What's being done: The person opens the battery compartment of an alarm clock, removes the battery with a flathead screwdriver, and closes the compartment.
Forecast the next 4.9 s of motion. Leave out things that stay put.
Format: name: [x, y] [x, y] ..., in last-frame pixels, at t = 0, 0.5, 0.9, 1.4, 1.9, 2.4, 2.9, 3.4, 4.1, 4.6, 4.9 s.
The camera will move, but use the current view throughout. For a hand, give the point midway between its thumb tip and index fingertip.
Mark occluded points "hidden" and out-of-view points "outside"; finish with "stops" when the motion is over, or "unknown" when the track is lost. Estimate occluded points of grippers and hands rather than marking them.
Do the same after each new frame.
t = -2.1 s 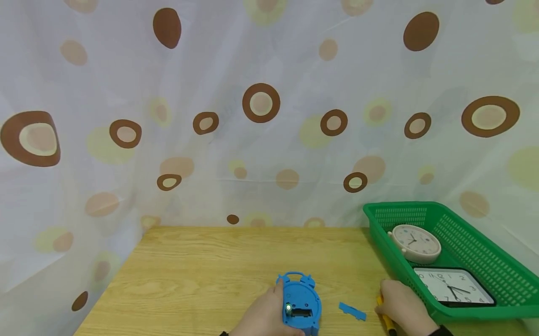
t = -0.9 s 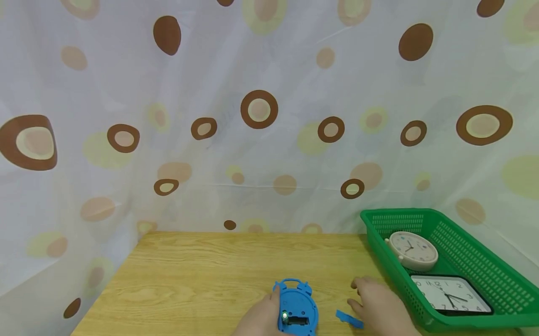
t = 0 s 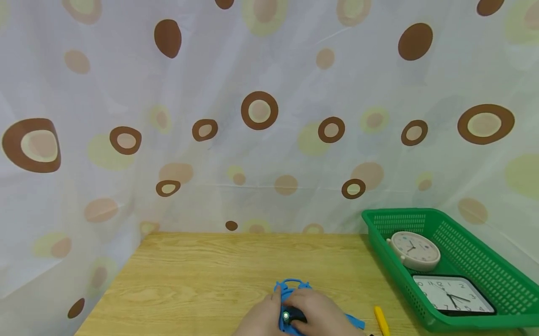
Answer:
blue alarm clock: [291, 301] [289, 301] [290, 301] [287, 307] [297, 312] stops
green battery: [291, 316] [291, 317] [292, 312] [293, 304] [321, 294] [341, 319] [348, 331] [366, 330] [367, 331] outside outside
right hand: [292, 309] [288, 316] [290, 314] [296, 305] [326, 298] [346, 320] [355, 333] [370, 330] [370, 330] [363, 316] [355, 309]

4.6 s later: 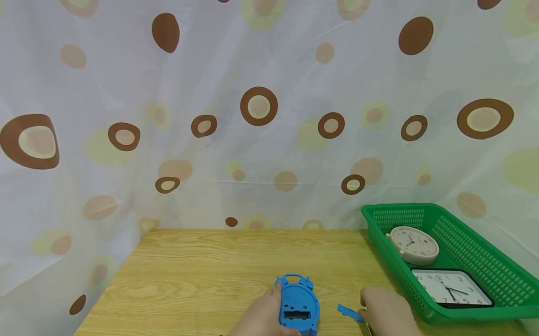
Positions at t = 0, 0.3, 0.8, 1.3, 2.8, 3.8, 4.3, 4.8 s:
blue battery cover: [350, 313] [350, 313] [348, 311] [347, 309] [297, 299] [296, 312] stops
right hand: [363, 309] [355, 302] [352, 303] [353, 301] [301, 293] [301, 301] stops

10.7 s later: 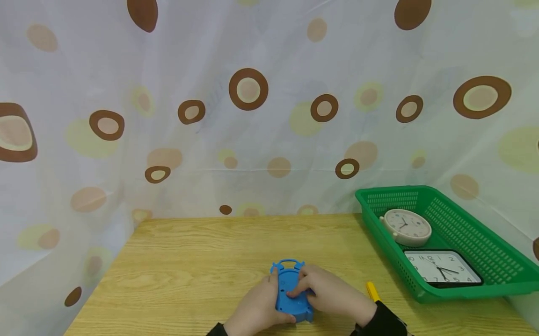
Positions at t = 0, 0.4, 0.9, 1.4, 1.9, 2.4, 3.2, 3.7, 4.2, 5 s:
blue alarm clock: [292, 292] [294, 292] [294, 292] [294, 291] [293, 289] [299, 287] [287, 290] [276, 291] [266, 282] [249, 274]
left hand: [293, 285] [293, 286] [292, 286] [292, 286] [290, 287] [304, 277] [296, 276] [284, 275] [275, 267] [249, 271]
right hand: [301, 291] [308, 272] [309, 289] [309, 290] [309, 287] [305, 285] [299, 279] [285, 295] [280, 283] [262, 278]

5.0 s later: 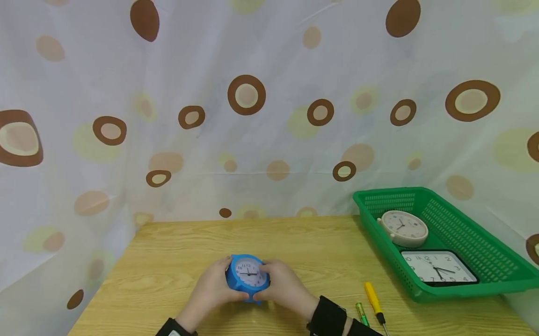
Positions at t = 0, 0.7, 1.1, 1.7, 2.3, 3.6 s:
blue alarm clock: [248, 275] [231, 268] [228, 263] [222, 250] [221, 239] [216, 232]
left hand: [249, 272] [236, 269] [231, 265] [229, 254] [225, 245] [221, 238]
right hand: [261, 279] [247, 271] [246, 269] [241, 258] [237, 245] [231, 248]

